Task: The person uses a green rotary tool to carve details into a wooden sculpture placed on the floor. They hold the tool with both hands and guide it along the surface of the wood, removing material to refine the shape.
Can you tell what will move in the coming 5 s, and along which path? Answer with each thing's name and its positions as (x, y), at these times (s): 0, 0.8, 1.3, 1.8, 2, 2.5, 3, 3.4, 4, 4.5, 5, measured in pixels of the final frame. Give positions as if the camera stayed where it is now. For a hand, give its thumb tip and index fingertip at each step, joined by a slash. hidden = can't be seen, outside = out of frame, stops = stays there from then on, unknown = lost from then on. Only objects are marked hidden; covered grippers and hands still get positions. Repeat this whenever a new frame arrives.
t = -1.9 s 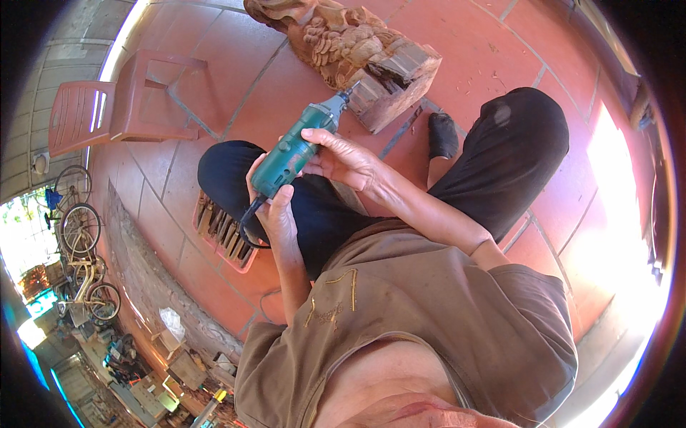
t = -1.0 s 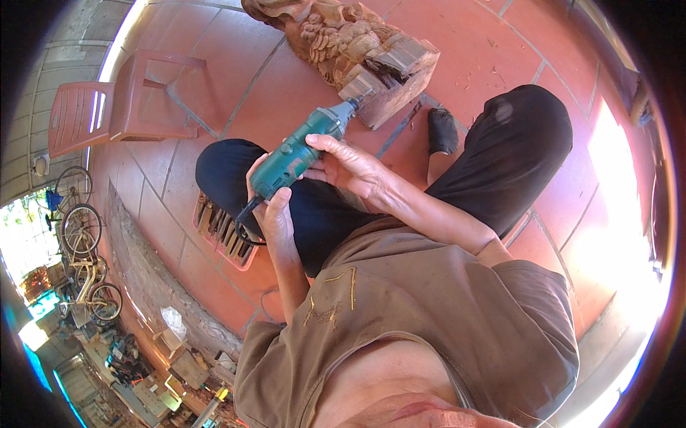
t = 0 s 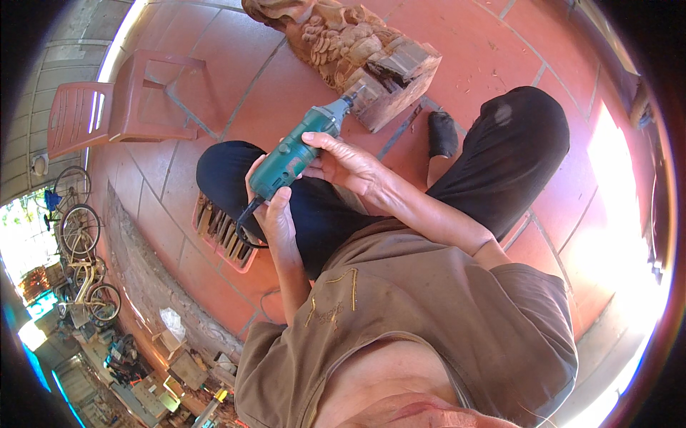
green rotary tool: (294, 154) (296, 157) (292, 152) (295, 154) (296, 156) (294, 159) (293, 151) (292, 156) (308, 130) stops
left hand: (287, 190)/(262, 158) (288, 191)/(264, 159) (287, 185)/(262, 157) (287, 188)/(264, 157) (288, 191)/(264, 159) (286, 193)/(263, 160) (283, 188)/(260, 159) (276, 194)/(256, 158) (295, 170)/(269, 132) stops
right hand: (305, 135)/(293, 137) (307, 138)/(296, 139) (304, 132)/(292, 135) (306, 135)/(297, 136) (308, 139)/(299, 139) (306, 141)/(297, 141) (302, 135)/(293, 137) (302, 140)/(296, 140) (323, 112)/(311, 113) (329, 113)/(316, 113) (327, 114)/(318, 115)

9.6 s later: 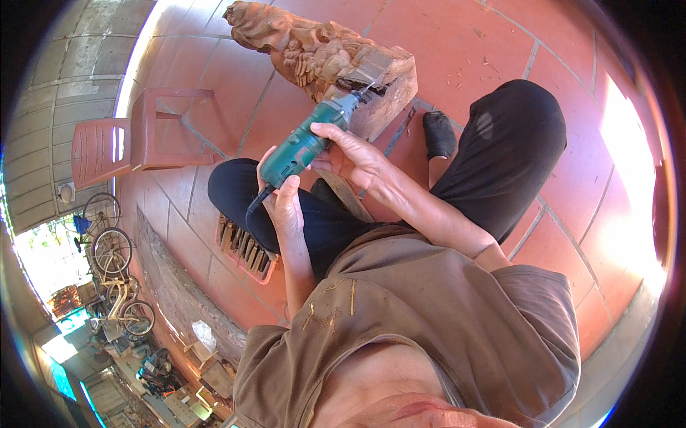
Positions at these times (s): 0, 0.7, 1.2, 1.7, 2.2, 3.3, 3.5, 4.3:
green rotary tool: (303, 144) (311, 148) (319, 143) (306, 148) (308, 147) (305, 139) stops
left hand: (296, 177)/(273, 150) (302, 179)/(278, 153) (312, 174)/(289, 147) (297, 180)/(275, 151) (299, 178)/(277, 149) (294, 170)/(273, 145) (292, 170)/(271, 145) (295, 169)/(275, 141)
right hand: (313, 127)/(309, 128) (319, 130)/(309, 133) (329, 125)/(319, 127) (317, 130)/(311, 130) (318, 127)/(313, 128) (312, 121)/(310, 123) stops

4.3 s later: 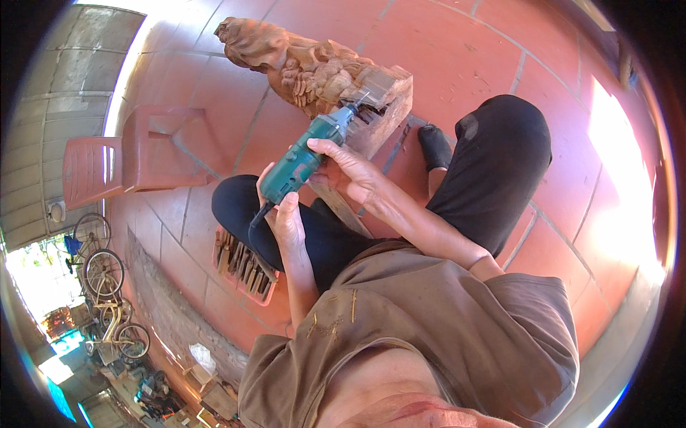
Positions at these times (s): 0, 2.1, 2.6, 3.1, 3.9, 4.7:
right hand: (310, 142)/(310, 141) (324, 138)/(314, 137) (323, 138)/(316, 136) (322, 137)/(317, 136) (319, 135)/(316, 134) (316, 134)/(315, 133)

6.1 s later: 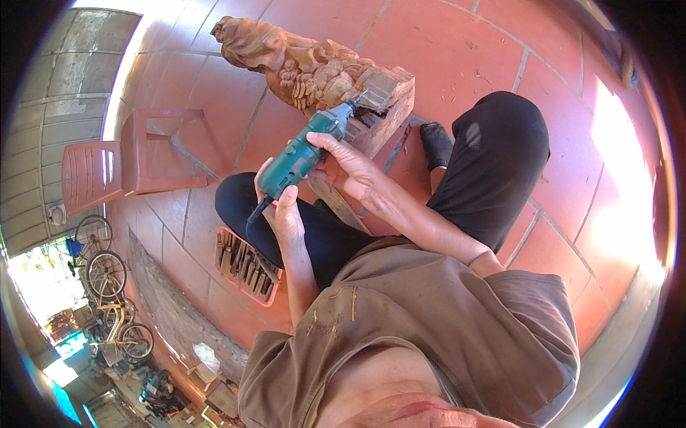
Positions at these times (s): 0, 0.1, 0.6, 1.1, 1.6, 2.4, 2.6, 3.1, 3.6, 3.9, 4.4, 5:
right hand: (310, 136)/(305, 135) (309, 136)/(304, 136) (309, 132)/(303, 134) (311, 134)/(305, 135) (316, 137)/(308, 139) (320, 139)/(319, 140) (321, 140)/(316, 140) (320, 140)/(318, 140) (318, 139)/(318, 138) (318, 139)/(314, 139) (315, 137)/(310, 138) (313, 134)/(307, 137)

